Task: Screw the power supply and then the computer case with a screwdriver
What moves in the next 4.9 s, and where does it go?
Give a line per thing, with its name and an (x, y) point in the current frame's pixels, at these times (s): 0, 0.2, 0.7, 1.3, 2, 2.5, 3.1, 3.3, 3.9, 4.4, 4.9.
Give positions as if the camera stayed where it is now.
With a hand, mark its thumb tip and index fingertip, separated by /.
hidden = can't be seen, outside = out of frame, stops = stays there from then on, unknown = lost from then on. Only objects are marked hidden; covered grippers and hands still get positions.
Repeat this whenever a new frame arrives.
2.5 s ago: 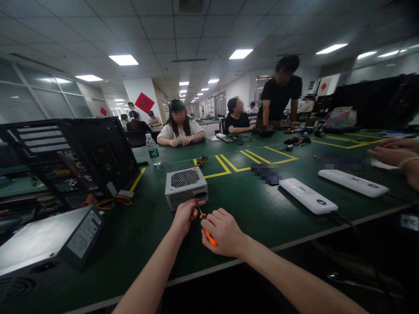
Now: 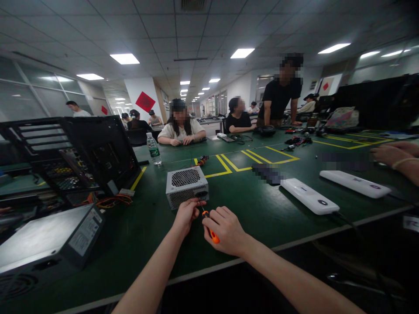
right hand: (207, 228)/(206, 226) (207, 227)/(206, 225) (206, 227)/(205, 225) (206, 232)/(204, 222) (210, 223)/(211, 218) (206, 216)/(204, 221) (209, 216)/(206, 221) (209, 216)/(206, 221) (204, 216)/(205, 219) (202, 218)/(203, 220) (206, 216)/(205, 218)

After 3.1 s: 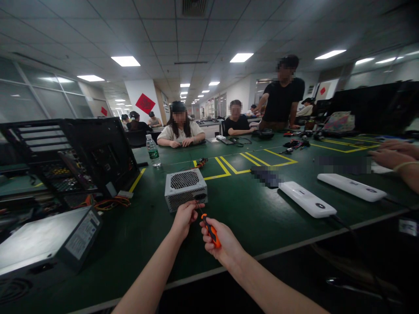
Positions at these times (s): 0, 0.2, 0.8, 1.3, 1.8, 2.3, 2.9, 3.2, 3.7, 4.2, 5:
left hand: (197, 205)/(199, 202) (197, 205)/(199, 202) (197, 206)/(200, 202) (197, 205)/(200, 202) (200, 202)/(202, 206) (202, 201)/(201, 211) (201, 202)/(201, 211) (202, 202)/(199, 211) (196, 207)/(199, 202) stops
right hand: (207, 219)/(204, 224) (208, 219)/(205, 224) (203, 219)/(204, 222) (201, 221)/(201, 223) (204, 219)/(203, 221) (200, 231)/(202, 222) (207, 221)/(202, 224) (200, 229)/(203, 221) (206, 222)/(205, 223) (203, 223)/(205, 221) (201, 225)/(203, 221)

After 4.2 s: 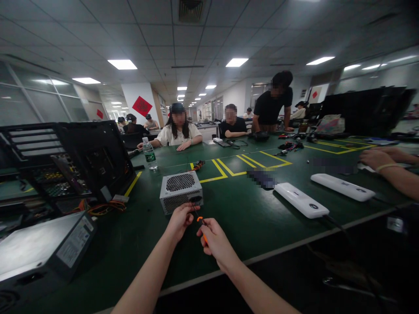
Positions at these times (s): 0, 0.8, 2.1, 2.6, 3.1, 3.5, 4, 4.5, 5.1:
orange and black screwdriver: (203, 230) (202, 231) (200, 231) (199, 231) (199, 229) (197, 229) (194, 230) stops
right hand: (199, 225)/(201, 224) (197, 228)/(199, 224) (197, 229)/(201, 225) (200, 227)/(194, 228) (195, 238)/(194, 226) (199, 249)/(190, 237) (192, 251)/(188, 236) (188, 256)/(186, 240) (193, 252)/(190, 239)

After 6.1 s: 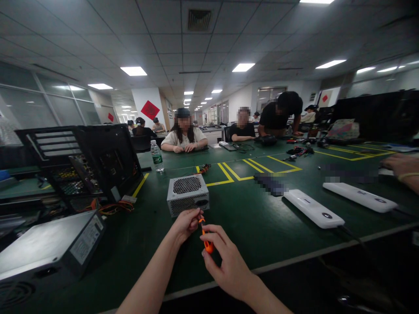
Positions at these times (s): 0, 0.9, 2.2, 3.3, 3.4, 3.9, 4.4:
right hand: (207, 252)/(200, 240) (204, 254)/(201, 238) (204, 237)/(205, 228) (201, 241)/(202, 228) (205, 241)/(202, 234) stops

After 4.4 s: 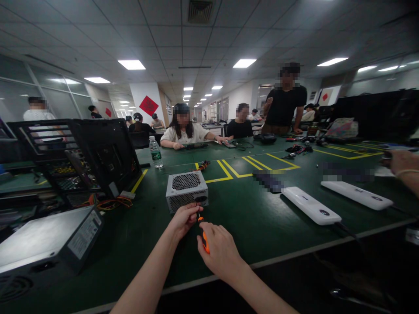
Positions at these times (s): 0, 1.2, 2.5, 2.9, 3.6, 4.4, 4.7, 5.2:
left hand: (199, 209)/(200, 205) (200, 208)/(201, 205) (201, 205)/(200, 213) (200, 206)/(200, 211) (199, 206)/(202, 211) (201, 206)/(200, 212) stops
right hand: (202, 237)/(199, 227) (207, 239)/(202, 237) (203, 243)/(194, 235) (204, 239)/(197, 230) (200, 239)/(198, 233) (201, 240)/(195, 232) (202, 238)/(195, 230) (202, 243)/(194, 233)

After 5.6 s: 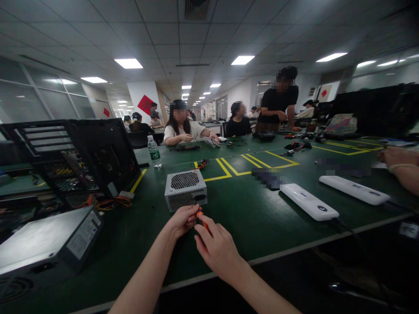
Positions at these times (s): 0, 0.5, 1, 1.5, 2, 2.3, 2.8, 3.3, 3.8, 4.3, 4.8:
right hand: (201, 236)/(196, 228) (199, 235)/(198, 228) (203, 235)/(197, 230) (200, 234)/(200, 222) (198, 235)/(200, 225) (204, 236)/(201, 235) (199, 240)/(194, 226) (200, 236)/(199, 223) (200, 237)/(197, 228) (202, 235)/(197, 229) (202, 241)/(195, 231)

